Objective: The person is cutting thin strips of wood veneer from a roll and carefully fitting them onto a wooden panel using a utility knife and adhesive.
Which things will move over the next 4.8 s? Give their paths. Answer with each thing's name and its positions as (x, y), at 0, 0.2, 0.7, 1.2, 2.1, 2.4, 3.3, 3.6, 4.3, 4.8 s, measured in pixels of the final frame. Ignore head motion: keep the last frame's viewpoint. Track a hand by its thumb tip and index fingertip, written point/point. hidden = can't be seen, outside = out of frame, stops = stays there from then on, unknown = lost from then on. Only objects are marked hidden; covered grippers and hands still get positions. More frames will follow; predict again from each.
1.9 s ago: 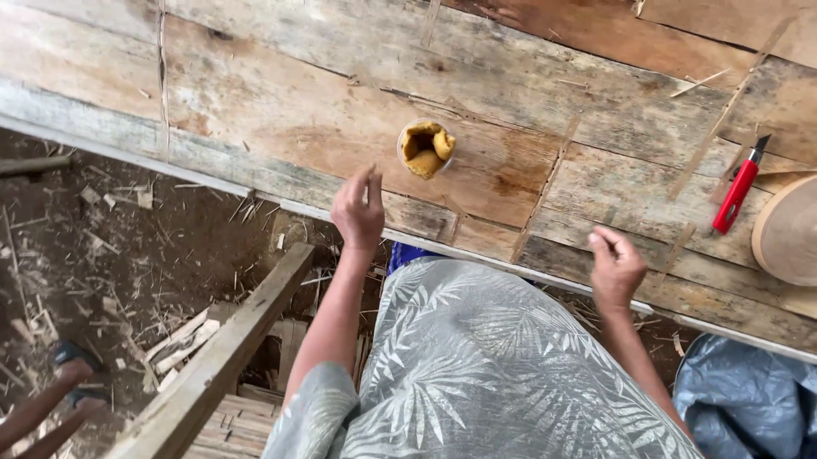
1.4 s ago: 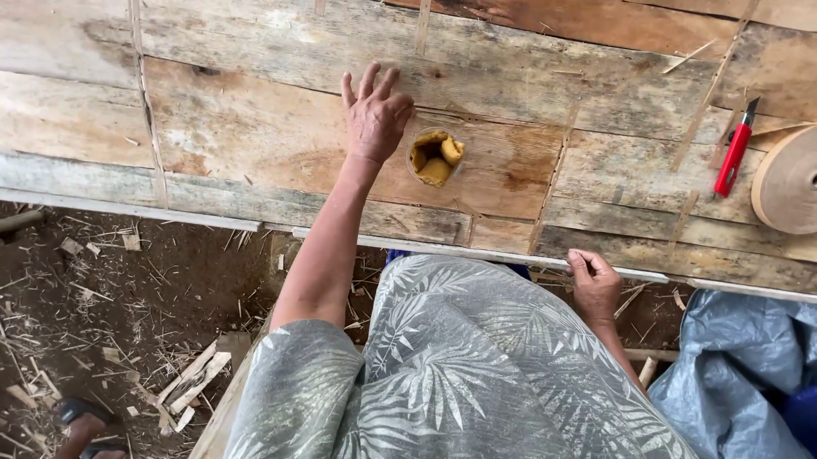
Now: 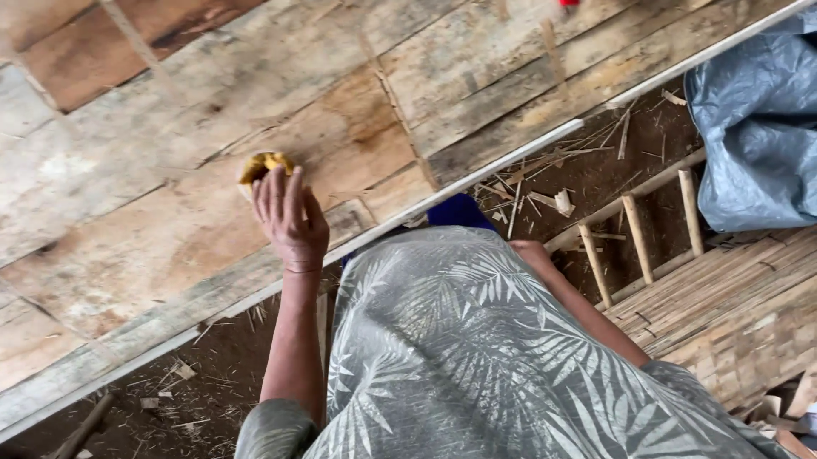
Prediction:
left hand: (306, 188)/(299, 168) (394, 194)/(395, 174) (505, 165)/(487, 134) (516, 163)/(496, 125) (635, 101)/(629, 68) (659, 72)/(667, 32) outside outside outside outside
right hand: (504, 247)/(505, 244) (521, 249)/(519, 246) (556, 245)/(551, 248) (566, 219)/(574, 233) (737, 95)/(734, 93) (816, 37)/outside outside outside outside outside

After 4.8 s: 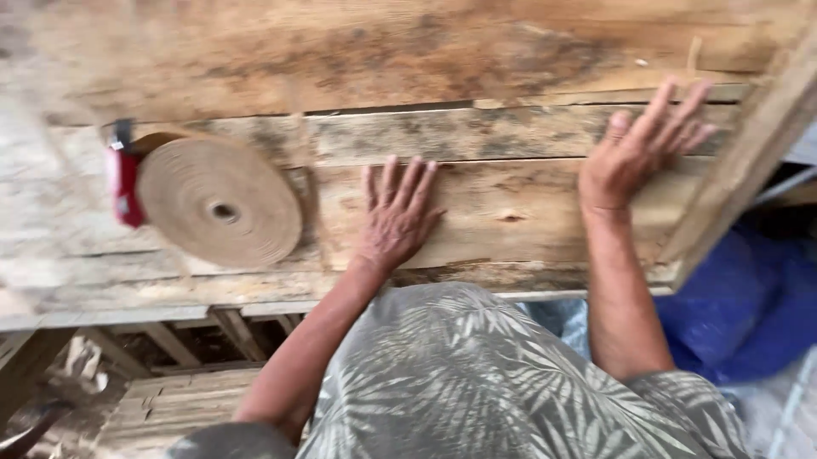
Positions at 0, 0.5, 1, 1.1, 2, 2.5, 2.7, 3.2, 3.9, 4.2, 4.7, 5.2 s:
roll of brown veneer tape: (221, 205) (221, 205) (221, 205) (221, 205) (226, 211) (275, 252) (244, 268) (208, 266) (145, 257) (138, 250) (144, 246) (148, 238)
red utility knife: (124, 179) (124, 179) (124, 179) (124, 179) (124, 179) (124, 179) (124, 179) (124, 179) (124, 179) (124, 179) (79, 156) (221, 132)
left hand: (446, 211)/(434, 166) (445, 207)/(431, 165) (427, 211)/(412, 173) (358, 207)/(318, 184) (147, 226)/(128, 213) (197, 203)/(217, 207) (209, 212)/(209, 218) (209, 220)/(184, 199) (231, 262)/(218, 243) (230, 249)/(224, 239) (236, 240)/(233, 237) (237, 221)/(247, 216)
right hand: (624, 121)/(673, 83) (611, 111)/(658, 83) (608, 136)/(639, 96) (551, 142)/(565, 114) (240, 181)/(236, 136) (318, 254)/(331, 229) (304, 279)/(313, 250) (289, 242)/(242, 227) (257, 226)/(265, 222) (276, 205)/(272, 198) (129, 171)/(87, 149) (220, 181)/(224, 153)

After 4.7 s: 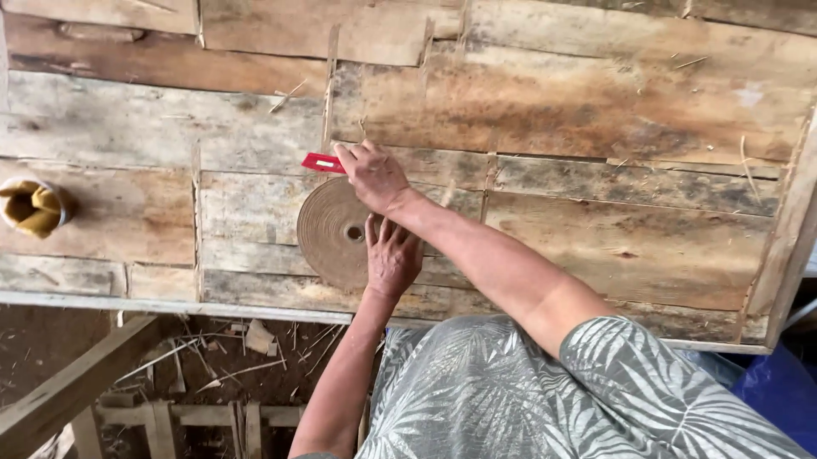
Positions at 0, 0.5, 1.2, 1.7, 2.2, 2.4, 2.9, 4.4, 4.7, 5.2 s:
red utility knife: (327, 163) (485, 131) (554, 271) (550, 302) (538, 305) (522, 295) (520, 296) (453, 247) (452, 246) (463, 257)
left hand: (418, 238)/(420, 234) (421, 225)/(434, 219) (440, 220)/(436, 218) (438, 223)/(431, 217) (450, 227)/(446, 218) (448, 222)/(445, 218) (444, 225)/(446, 214) (445, 223)/(448, 214) (445, 219)/(446, 214) (443, 214)/(442, 210)
right hand: (351, 181)/(341, 157) (476, 160)/(477, 146) (535, 271)/(542, 264) (552, 314)/(559, 303) (548, 322)/(547, 315) (531, 314)/(536, 311) (520, 323)/(533, 311) (469, 272)/(462, 241) (477, 267)/(465, 242) (481, 277)/(473, 251)

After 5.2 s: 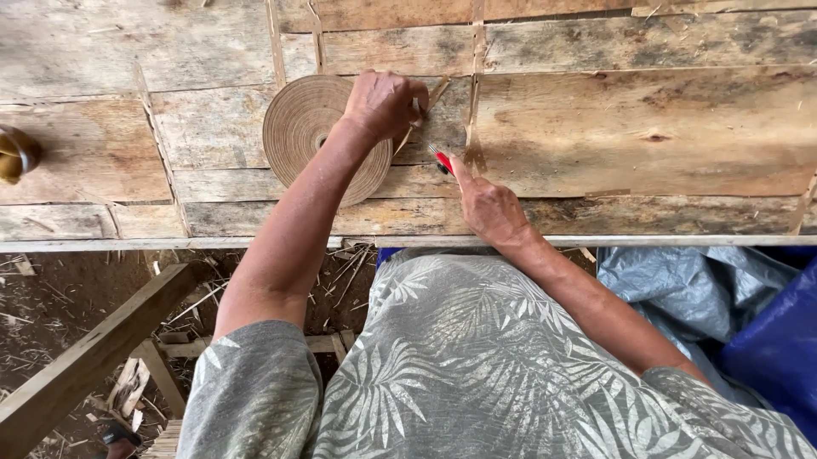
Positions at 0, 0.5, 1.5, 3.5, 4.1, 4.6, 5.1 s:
red utility knife: (444, 162) (457, 175) (482, 189) stops
plastic cup with yellow sponge: (14, 154) (14, 154) (14, 154) (77, 73) outside outside outside
short strip of brown tape: hidden (424, 114) (449, 125) hidden hidden hidden hidden
left hand: (422, 116)/(421, 111) (418, 124)/(421, 111) (434, 158)/(416, 125) (137, 72)/(121, 48) (521, 5)/outside outside outside
right hand: (468, 183)/(456, 155) (476, 181)/(471, 160) (474, 99)/(477, 105) (515, 191)/(516, 182) (703, 92)/(706, 81) outside outside

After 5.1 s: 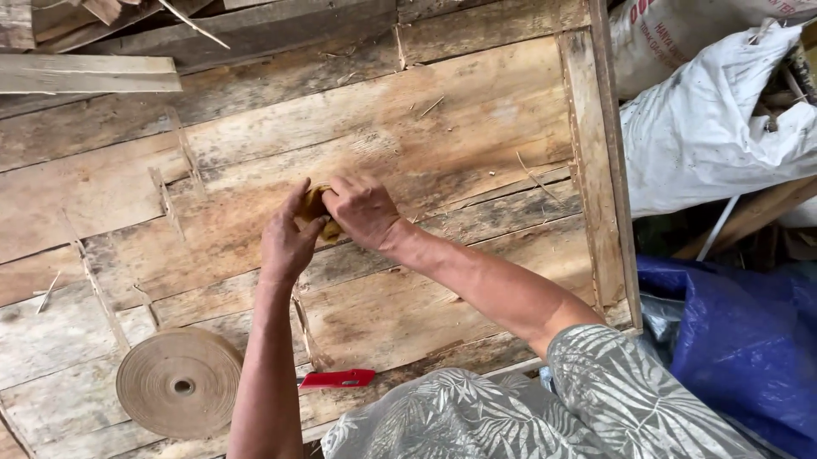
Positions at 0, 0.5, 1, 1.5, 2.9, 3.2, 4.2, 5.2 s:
plastic cup with yellow sponge: (319, 210) (322, 207) (333, 201) (338, 207) (281, 215) stops
short strip of brown tape: hidden hidden hidden hidden (481, 234) (498, 256) (492, 225) (446, 230)
left hand: (327, 223)/(310, 180) (322, 212)/(317, 174) (335, 212)/(324, 174) (343, 208)/(327, 175) (357, 270)/(349, 252) (415, 288)/(402, 259) (426, 286)/(419, 258) (424, 283)/(423, 261)
right hand: (337, 198)/(336, 204) (343, 199)/(341, 204) (348, 199)/(349, 204) (358, 191)/(355, 197) (498, 250)/(502, 248) (511, 267)/(515, 265) (498, 223)/(502, 228) (458, 238)/(465, 244)

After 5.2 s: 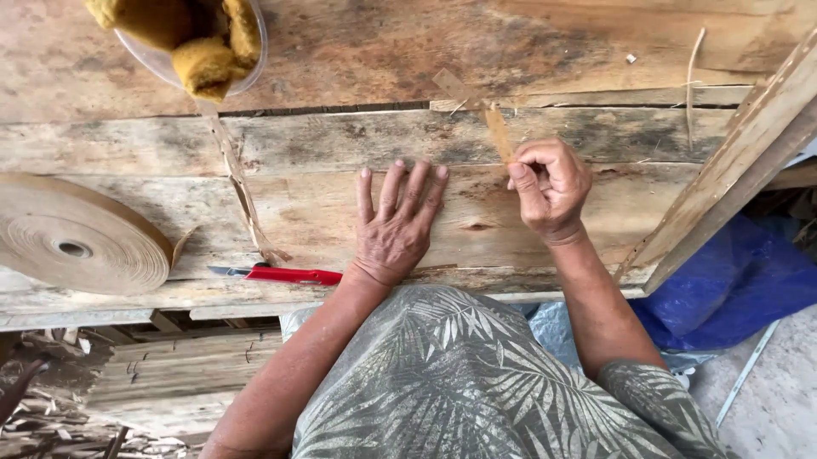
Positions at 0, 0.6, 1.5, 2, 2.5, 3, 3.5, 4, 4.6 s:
short strip of brown tape: (499, 134) (455, 169) (467, 160) hidden hidden hidden hidden hidden hidden
left hand: (436, 199)/(445, 170) (439, 194)/(439, 176) (436, 191)/(447, 159) (436, 191)/(447, 159) (446, 194)/(443, 160) (440, 185)/(437, 154) (429, 192)/(421, 160) (442, 213)/(421, 159) (80, 267)/(9, 288)
right hand: (514, 157)/(519, 166) (492, 176)/(504, 179) (499, 157)/(514, 163) (461, 202)/(448, 170) (466, 200)/(461, 167) (461, 211)/(473, 177) (470, 202)/(482, 171) (475, 194)/(481, 159) (354, 242)/(354, 220)

